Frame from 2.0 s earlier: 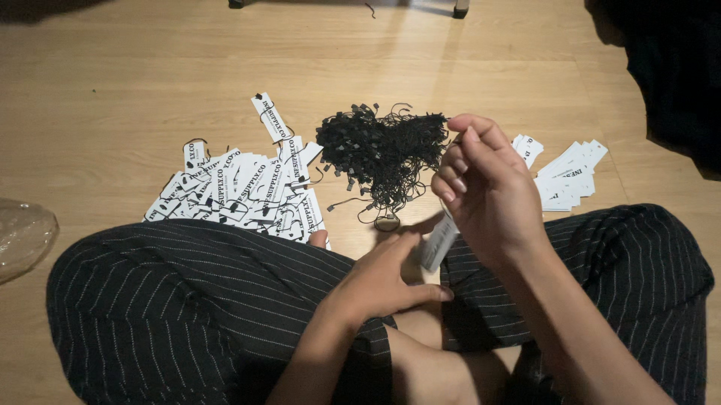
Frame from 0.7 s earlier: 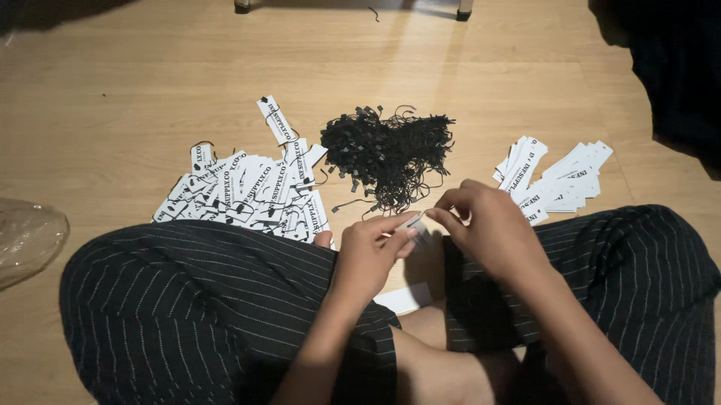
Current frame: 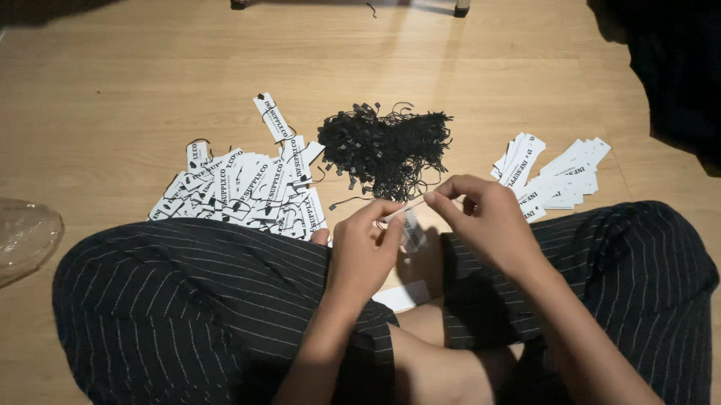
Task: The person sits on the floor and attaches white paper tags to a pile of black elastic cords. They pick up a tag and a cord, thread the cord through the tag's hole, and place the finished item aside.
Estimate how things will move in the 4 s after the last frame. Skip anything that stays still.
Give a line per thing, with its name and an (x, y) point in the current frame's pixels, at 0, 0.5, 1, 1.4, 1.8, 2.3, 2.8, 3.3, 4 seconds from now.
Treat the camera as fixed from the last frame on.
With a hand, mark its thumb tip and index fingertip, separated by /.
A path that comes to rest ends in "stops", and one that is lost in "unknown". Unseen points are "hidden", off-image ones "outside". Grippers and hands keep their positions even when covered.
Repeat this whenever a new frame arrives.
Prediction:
white paper tag: (410, 231) (402, 202) (422, 222) (387, 215) (403, 189) (414, 214) (440, 257) (249, 150) (259, 176)
black elastic cord: (403, 210) (377, 211) (388, 205) (372, 226) (388, 215) (410, 208) (398, 236) hidden hidden
left hand: (399, 223)/(406, 213) (359, 192)/(365, 200) (388, 201)/(384, 196) (371, 206)/(362, 208) (373, 196)/(354, 193) (394, 218)/(403, 197) (425, 240)/(429, 229) (238, 162)/(243, 158) (388, 216)/(368, 181)
right hand: (430, 197)/(432, 204) (392, 225)/(390, 225) (422, 231)/(412, 222) (379, 238)/(368, 238) (414, 231)/(407, 233) (428, 192)/(423, 193) (423, 232)/(418, 242) (433, 222)/(430, 217) (416, 235)/(416, 196)

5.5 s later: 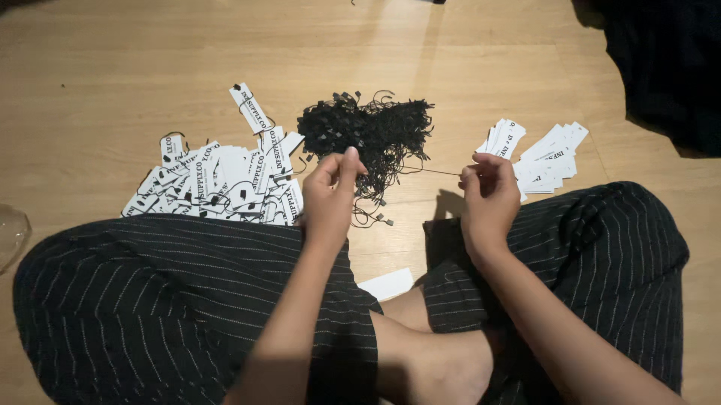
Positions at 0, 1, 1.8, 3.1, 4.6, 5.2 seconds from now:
white paper tag: hidden (468, 167) (422, 185) (402, 185) (410, 214) (405, 227)
black elastic cord: (419, 171) (374, 173) (395, 183) (389, 187) (393, 188) (392, 200)
left hand: (354, 152)/(366, 180) (365, 158)/(374, 157) (397, 190)/(392, 181) (391, 185)/(387, 184) (399, 192)/(396, 186) (398, 205)/(389, 203)
right hand: (470, 174)/(475, 159) (427, 201)/(441, 182) (419, 203)/(443, 201) (396, 188)/(386, 176) (402, 187)/(395, 194) (396, 202)/(392, 200)

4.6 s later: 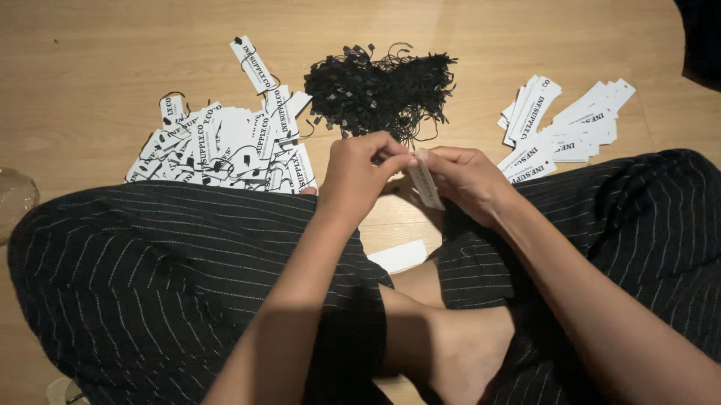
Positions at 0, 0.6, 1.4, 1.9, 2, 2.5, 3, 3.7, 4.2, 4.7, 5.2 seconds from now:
white paper tag: (425, 183) (420, 197) (450, 187) (402, 176) (416, 196) (418, 189) (422, 168) (406, 196) (381, 159) (221, 136) (222, 146)
black elastic cord: (408, 154) (406, 168) (418, 161) (396, 163) (405, 165) (413, 160) (395, 144) (388, 169) (380, 169) (209, 156) hidden
left hand: (413, 159)/(411, 153) (412, 173)/(403, 172) (420, 169)/(415, 167) (387, 155)/(392, 146) (394, 165)/(400, 157) (408, 171)/(410, 166) (396, 139)/(398, 140) (396, 169)/(385, 162) (388, 150)/(359, 150) (195, 135)/(187, 128) (225, 123)/(176, 97)
right hand: (417, 154)/(410, 161) (410, 170)/(405, 168) (503, 132)/(500, 131) (416, 165)/(417, 162) (422, 155)/(423, 159) (423, 154)/(424, 154) (422, 148)/(419, 143) (412, 166)/(412, 159) (398, 176)/(390, 165) (420, 174)/(417, 140) (417, 169)/(424, 169)

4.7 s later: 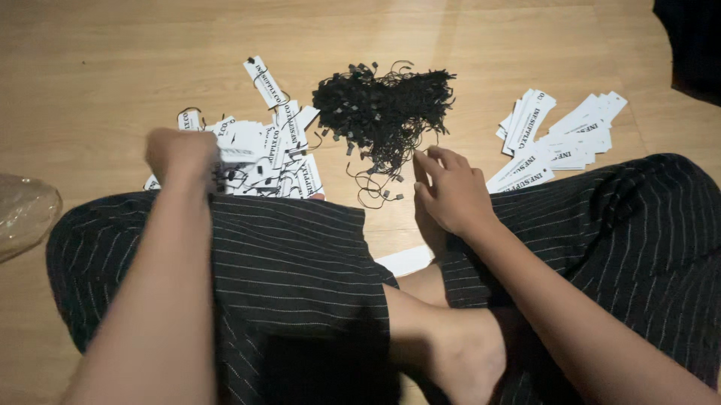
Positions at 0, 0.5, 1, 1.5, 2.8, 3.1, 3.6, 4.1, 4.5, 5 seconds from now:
white paper tag: (231, 152) (232, 160) (233, 172) stops
white paper tag: hidden hidden hidden hidden (453, 166) (451, 169) (452, 176) (441, 174) (434, 180) (432, 178)
white paper tag: hidden hidden hidden hidden (437, 179) (429, 205) (431, 213) (413, 202) (415, 194) (415, 194)
left hand: (207, 151)/(199, 145) (235, 140)/(190, 117) (393, 188)/(394, 193) (351, 141)/(379, 146) (363, 157)/(365, 154) (398, 184)/(389, 189) (400, 203)/(392, 192) (392, 182)/(396, 169) (381, 156)/(391, 160) (374, 200)/(378, 194)
right hand: (419, 185)/(415, 154) (416, 181)/(422, 180) (410, 178)/(416, 176) (402, 191)/(385, 184) (442, 188)/(444, 166) (437, 188)/(462, 171) (447, 185)/(467, 166) (439, 184)/(472, 163) (450, 168)/(465, 155) (444, 176)/(459, 170)

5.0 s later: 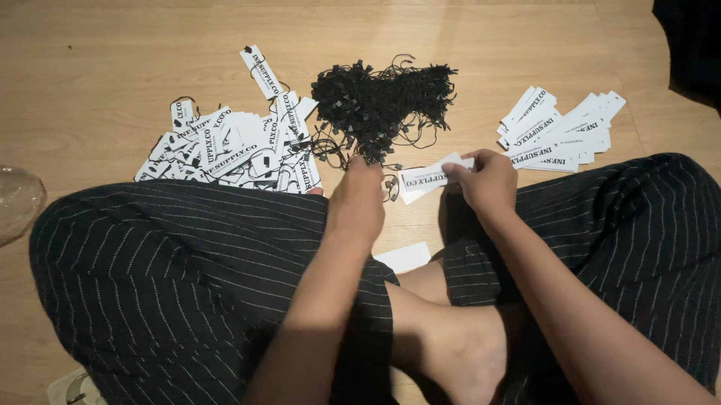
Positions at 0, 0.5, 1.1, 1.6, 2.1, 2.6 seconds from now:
white paper tag: (435, 171) (432, 135) (367, 161) (490, 110) (406, 139) (402, 168)
black elastic cord: (390, 182) (396, 180) (404, 169) (402, 235) (384, 197) (386, 203)
left hand: (376, 191)/(381, 186) (390, 149)/(401, 124) (414, 166)/(418, 141) (436, 218)/(441, 215) (360, 118)/(372, 122) (421, 151)/(399, 129)
right hand: (447, 169)/(462, 164) (457, 141)/(455, 131) (430, 140)/(395, 155) (510, 135)/(501, 134) (430, 151)/(434, 128) (397, 174)/(397, 176)

